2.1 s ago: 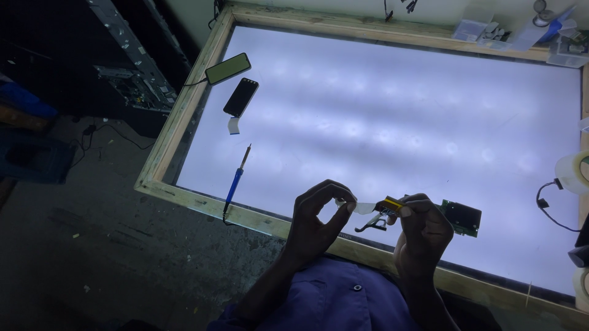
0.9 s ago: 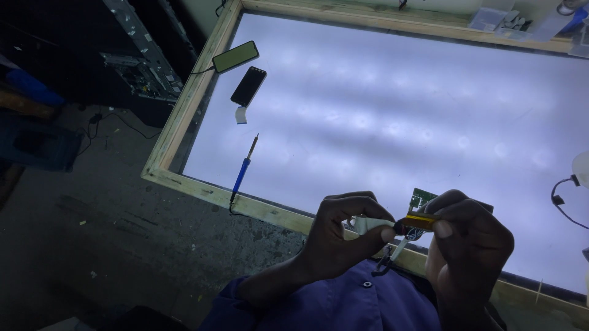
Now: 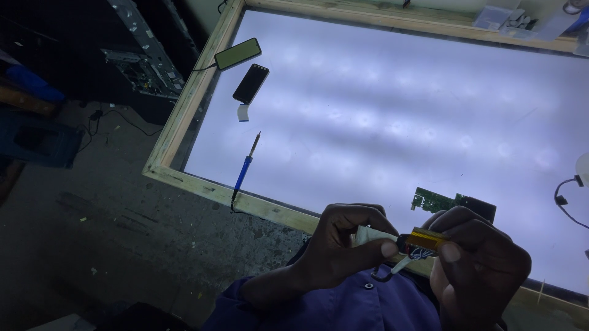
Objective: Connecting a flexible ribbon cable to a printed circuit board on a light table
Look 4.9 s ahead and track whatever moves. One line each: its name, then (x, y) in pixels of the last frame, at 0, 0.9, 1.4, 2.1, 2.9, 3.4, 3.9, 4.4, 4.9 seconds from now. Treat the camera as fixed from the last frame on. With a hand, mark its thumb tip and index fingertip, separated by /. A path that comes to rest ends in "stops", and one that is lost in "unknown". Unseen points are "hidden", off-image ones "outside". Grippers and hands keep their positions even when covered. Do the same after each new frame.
small amber-taped adapter board with white ribbon cable and wires: (422, 240) (423, 239) (422, 239) (431, 233) (440, 215) (441, 218) stops
left hand: (397, 244)/(399, 243) (396, 242)/(400, 239) (396, 244)/(395, 245) (403, 238)/(399, 243) (414, 220)/(411, 223) (414, 224)/(410, 227) stops
right hand: (444, 244)/(443, 243) (446, 244)/(440, 246) (446, 246)/(437, 236) (434, 246)/(424, 234) (444, 228)/(441, 217) (444, 232)/(450, 215) (446, 235)/(447, 215) (444, 234)/(445, 213) (442, 235)/(436, 221)

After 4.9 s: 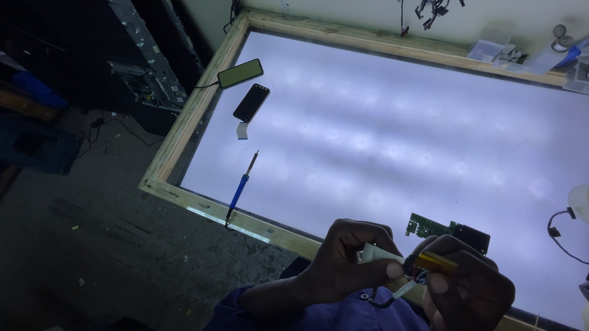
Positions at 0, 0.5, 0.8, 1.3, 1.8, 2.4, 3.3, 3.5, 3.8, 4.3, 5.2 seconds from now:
small amber-taped adapter board with white ribbon cable and wires: (433, 263) (430, 263) (428, 263) (428, 261) (420, 262) (413, 267) (413, 266) (412, 266) (417, 261) stops
left hand: (404, 269)/(401, 268) (404, 272)/(403, 271) (403, 274)/(401, 270) (399, 275)/(405, 262) (399, 268)/(403, 249) (394, 272)/(397, 257) (394, 264)/(396, 258) (397, 260)/(398, 255) stops
right hand: (434, 276)/(429, 260) (434, 275)/(428, 258) (436, 275)/(431, 252) (430, 272)/(434, 250) (415, 266)/(413, 266) (408, 266)/(415, 268) (405, 266)/(413, 268) (406, 267)/(408, 269) (415, 267)/(421, 268) (422, 269)/(433, 268) (429, 269)/(420, 245)

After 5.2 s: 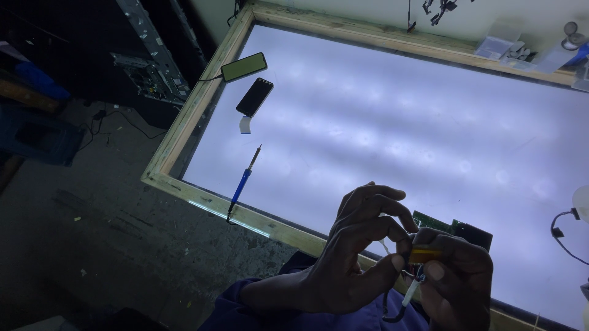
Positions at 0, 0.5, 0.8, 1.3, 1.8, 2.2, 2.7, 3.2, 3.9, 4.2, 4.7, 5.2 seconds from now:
small amber-taped adapter board with white ribbon cable and wires: (424, 256) (424, 255) (425, 258) (428, 262) (427, 264) (428, 265) (432, 263) (433, 265) (430, 264) (427, 263) (424, 261) (420, 262)
left hand: (403, 257)/(406, 252) (403, 256)/(405, 254) (404, 257)/(406, 255) (406, 260)/(407, 258) (406, 265)/(409, 262) (406, 267)/(410, 265) (412, 273)/(407, 265) (416, 273)/(408, 262) (411, 270)/(406, 262) (405, 269)/(405, 262) (401, 265)/(403, 259) (393, 269)/(400, 259)
right hand: (432, 265)/(423, 241) (434, 265)/(426, 241) (434, 270)/(434, 247) (435, 278)/(438, 256) (434, 270)/(426, 252) (437, 274)/(434, 257) (436, 274)/(442, 260) (434, 273)/(433, 272) (430, 271)/(430, 266) (427, 270)/(428, 262) (426, 269)/(425, 260) (423, 269)/(421, 266)

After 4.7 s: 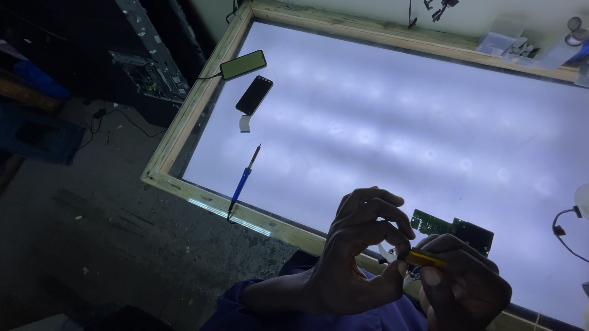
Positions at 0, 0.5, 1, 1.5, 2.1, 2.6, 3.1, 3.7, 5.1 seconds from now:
left hand: (401, 265)/(404, 258) (394, 268)/(400, 258) (394, 267)/(400, 258) (406, 266)/(405, 260) (414, 268)/(410, 256) stops
right hand: (427, 268)/(426, 259) (424, 268)/(422, 265) (421, 268)/(420, 267) (429, 270)/(431, 272) (432, 267)/(431, 247) (433, 268)/(431, 246) (442, 273)/(434, 250) (447, 273)/(436, 251) (450, 273)/(434, 257)

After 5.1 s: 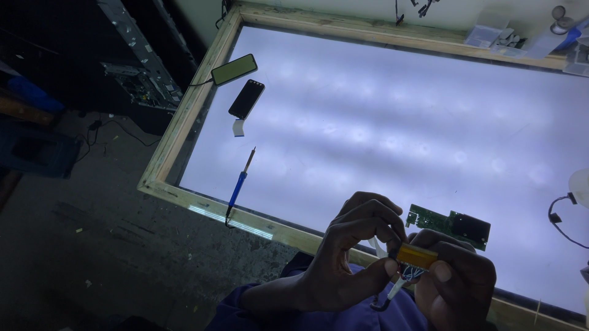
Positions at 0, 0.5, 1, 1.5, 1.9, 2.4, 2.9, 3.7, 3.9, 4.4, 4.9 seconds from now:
small amber-taped adapter board with white ribbon cable and wires: (415, 257) (414, 256) (414, 257) (413, 259) (414, 263) (413, 269) (411, 276) (407, 279) (406, 278) (406, 275) (406, 273)
left hand: (401, 261)/(399, 251) (402, 261)/(396, 254) (402, 264)/(397, 256) (399, 263)/(395, 257) (400, 268)/(396, 262) (399, 276)/(396, 268) (399, 285)/(395, 275) (391, 285)/(391, 275) (389, 285)/(390, 275) (392, 282)/(389, 273) (392, 279)/(389, 272)
right hand: (441, 266)/(425, 251) (440, 266)/(425, 250) (436, 265)/(423, 252) (438, 265)/(427, 249) (438, 269)/(426, 251) (439, 275)/(430, 259) (436, 281)/(421, 267) (433, 282)/(419, 272) (434, 282)/(417, 267) (434, 278)/(415, 268) (432, 276)/(419, 264)

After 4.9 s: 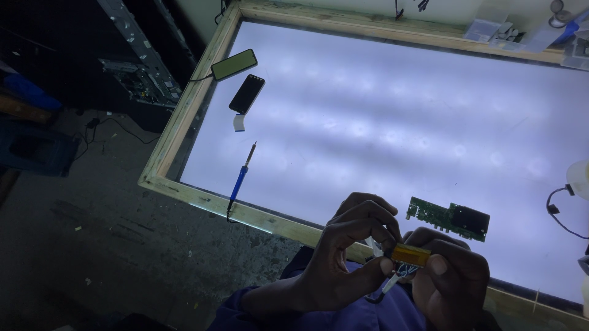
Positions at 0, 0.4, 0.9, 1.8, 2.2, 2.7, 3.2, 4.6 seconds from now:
left hand: (397, 260)/(393, 254) (396, 258)/(395, 250) (398, 260)/(396, 251) (400, 266)/(397, 258) (401, 269)/(401, 258) stops

